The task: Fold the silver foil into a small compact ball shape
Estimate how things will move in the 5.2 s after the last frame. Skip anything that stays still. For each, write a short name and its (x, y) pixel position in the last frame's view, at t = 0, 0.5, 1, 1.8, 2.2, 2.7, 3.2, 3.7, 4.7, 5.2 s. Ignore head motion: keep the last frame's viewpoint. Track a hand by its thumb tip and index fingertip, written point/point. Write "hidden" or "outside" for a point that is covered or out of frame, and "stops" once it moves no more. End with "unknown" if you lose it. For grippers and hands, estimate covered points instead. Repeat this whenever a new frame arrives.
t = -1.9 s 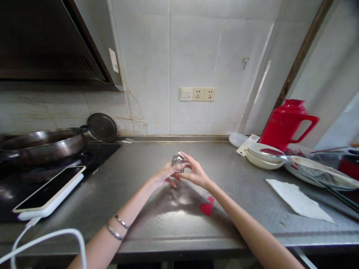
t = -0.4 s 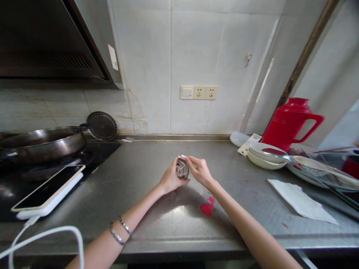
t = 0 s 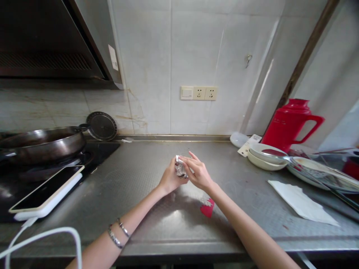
small shiny faceted silvery object: (181, 167) (183, 168) (178, 165) (179, 165) (175, 162) (180, 167) (179, 168) (179, 166) (179, 163) (182, 167)
small folded white wipe: (179, 159) (185, 157) (180, 156) (182, 155) (177, 160) (181, 156) (177, 162) (185, 160) (176, 169) (182, 158)
left hand: (190, 178)/(182, 160) (191, 182)/(182, 159) (188, 174)/(179, 159) (190, 174)/(181, 161) (187, 169)/(177, 161) (190, 178)/(181, 160) (190, 177)/(183, 162) (189, 175)/(179, 161) (183, 174)/(182, 171) (190, 175)/(184, 171)
right hand: (184, 166)/(175, 162) (189, 157)/(184, 161) (184, 166)/(177, 159) (188, 159)/(181, 155) (184, 168)/(176, 162) (185, 161)/(179, 157) (183, 170)/(174, 168) (190, 162)/(183, 163) (182, 176)/(174, 174) (187, 161)/(181, 158)

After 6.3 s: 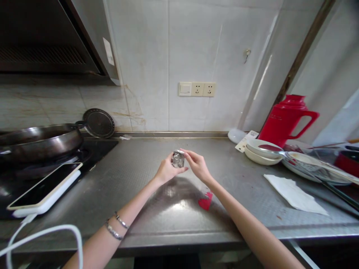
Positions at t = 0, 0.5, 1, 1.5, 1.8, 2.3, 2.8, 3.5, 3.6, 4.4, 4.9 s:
small shiny faceted silvery object: (178, 159) (175, 160) (178, 160) (177, 159) (179, 162) (178, 162) (182, 166) (179, 162) (180, 163) (181, 166) (182, 167)
small folded white wipe: (180, 152) (178, 150) (181, 150) (181, 149) (186, 149) (183, 154) (183, 152) (186, 149) (189, 145) (181, 158) (181, 157)
left hand: (188, 168)/(180, 157) (185, 162)/(183, 163) (186, 175)/(174, 146) (186, 171)/(177, 152) (189, 175)/(180, 154) (185, 173)/(177, 155) (188, 178)/(181, 157) (186, 173)/(179, 154) (186, 175)/(179, 155) (187, 176)/(182, 158) (190, 178)/(185, 159)
right hand: (186, 154)/(180, 151) (176, 175)/(177, 149) (177, 167)/(179, 149) (184, 153)/(179, 152) (187, 151)/(185, 153) (186, 157)/(180, 157) (186, 152)/(185, 159) (189, 151)/(182, 154) (193, 146)/(187, 147) (184, 162)/(180, 166) (184, 156)/(181, 161)

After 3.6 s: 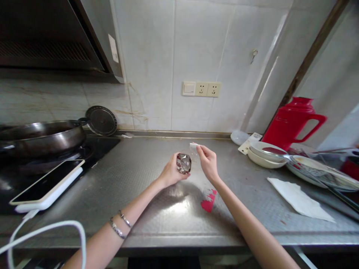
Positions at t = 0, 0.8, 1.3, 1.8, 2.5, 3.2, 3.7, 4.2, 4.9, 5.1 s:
small folded white wipe: (194, 146) (185, 158) (185, 157) (185, 157) (187, 153) (190, 153) (180, 162) (187, 154) (184, 161) (189, 154)
left hand: (189, 175)/(183, 155) (190, 177)/(185, 158) (193, 179)/(188, 159) (191, 173)/(185, 158) (193, 168)/(185, 158) (191, 169)/(182, 158) (188, 170)/(183, 161) (190, 168)/(182, 157) stops
right hand: (197, 147)/(191, 148) (188, 162)/(183, 167) (188, 157)/(185, 161) (187, 162)/(182, 164) (192, 155)/(185, 156) (195, 154)/(190, 156) (184, 166)/(179, 168) (191, 155)/(187, 156) (187, 162)/(185, 168) (194, 153)/(190, 157)

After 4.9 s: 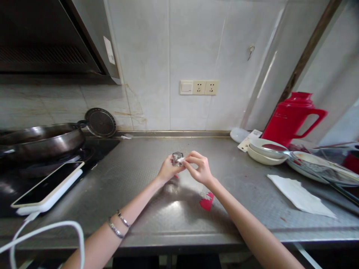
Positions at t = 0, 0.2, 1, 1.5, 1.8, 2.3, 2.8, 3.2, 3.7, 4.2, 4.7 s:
small folded white wipe: (181, 160) (186, 153) (180, 148) (182, 149) (182, 150) (184, 150) (181, 155) (179, 158) (183, 154) (176, 159) (174, 164)
left hand: (188, 167)/(180, 159) (188, 165)/(180, 160) (184, 162)/(186, 161) (188, 174)/(178, 148) (187, 172)/(178, 151) (190, 175)/(180, 153) (190, 175)/(181, 154) (189, 173)/(178, 153) (192, 176)/(182, 154) (189, 172)/(180, 152) (187, 169)/(178, 152)
right hand: (184, 161)/(182, 167) (191, 152)/(187, 156) (179, 172)/(179, 149) (178, 169)/(177, 152) (183, 155)/(179, 151) (188, 151)/(184, 153) (186, 157)/(180, 157) (186, 163)/(179, 161) (187, 156)/(181, 156) (183, 167)/(174, 164) (182, 169)/(173, 165)

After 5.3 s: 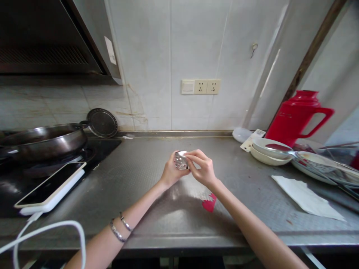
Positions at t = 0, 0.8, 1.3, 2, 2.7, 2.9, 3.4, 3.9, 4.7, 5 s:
small folded white wipe: (182, 154) (180, 157) (178, 163) (178, 157) (180, 164) (188, 152) (180, 151) (182, 150) stops
left hand: (192, 170)/(182, 153) (192, 172)/(185, 158) (186, 165)/(180, 157) (189, 169)/(183, 158) (187, 169)/(182, 160) (192, 171)/(185, 160) (190, 166)/(188, 163) (190, 166)/(184, 152) (189, 173)/(180, 151) (189, 172)/(179, 151)
right hand: (188, 160)/(182, 159) (188, 163)/(180, 160) (184, 170)/(175, 168) (185, 164)/(176, 161) (185, 169)/(178, 170) (194, 155)/(188, 154) (188, 169)/(181, 152) (182, 171)/(183, 149) (180, 168)/(180, 153) (183, 160)/(182, 153)

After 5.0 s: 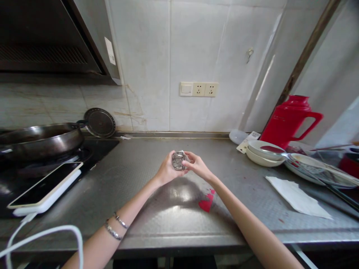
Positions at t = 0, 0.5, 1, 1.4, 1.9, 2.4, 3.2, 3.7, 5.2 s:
small shiny faceted silvery object: (178, 161) (180, 164) (179, 164) (180, 164) (183, 168) (182, 167) (180, 166) (180, 162) hidden
small folded white wipe: (181, 152) (185, 153) (182, 155) (184, 159) (182, 156) (179, 164) (179, 159) (181, 167) (177, 159)
left hand: (187, 172)/(177, 152) (190, 176)/(180, 156) (188, 175)/(179, 157) (189, 175)/(179, 157) (189, 179)/(182, 159) unknown
right hand: (181, 161)/(180, 154) (188, 154)/(186, 158) (187, 157)/(182, 160) (189, 159)/(186, 163) (186, 159)/(182, 161) (183, 167)/(180, 170) (184, 164)/(178, 164) (185, 169)/(182, 172) (185, 164)/(178, 162)

